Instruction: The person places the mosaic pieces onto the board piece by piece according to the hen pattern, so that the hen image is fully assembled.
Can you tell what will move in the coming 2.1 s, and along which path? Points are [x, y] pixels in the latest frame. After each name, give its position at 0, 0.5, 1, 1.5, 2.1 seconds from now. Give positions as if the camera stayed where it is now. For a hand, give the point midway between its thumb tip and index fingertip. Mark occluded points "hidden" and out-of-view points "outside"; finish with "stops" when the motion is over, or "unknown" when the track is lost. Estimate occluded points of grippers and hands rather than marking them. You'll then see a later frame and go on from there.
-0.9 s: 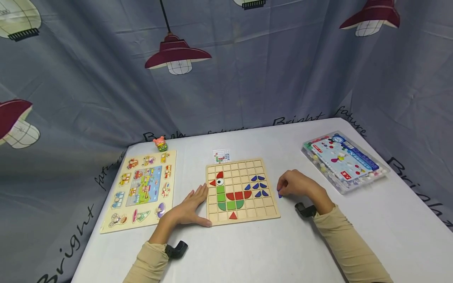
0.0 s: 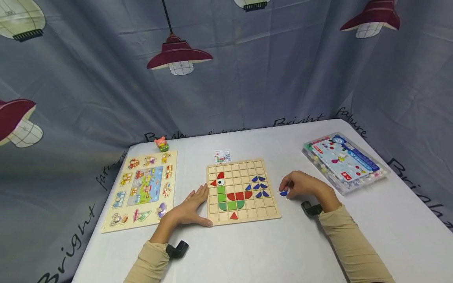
blue semicircle mosaic piece: [284, 193] [283, 193] [275, 196] [268, 200] [266, 202]
right hand: [289, 196] [291, 196] [283, 198] [275, 204] [274, 206]

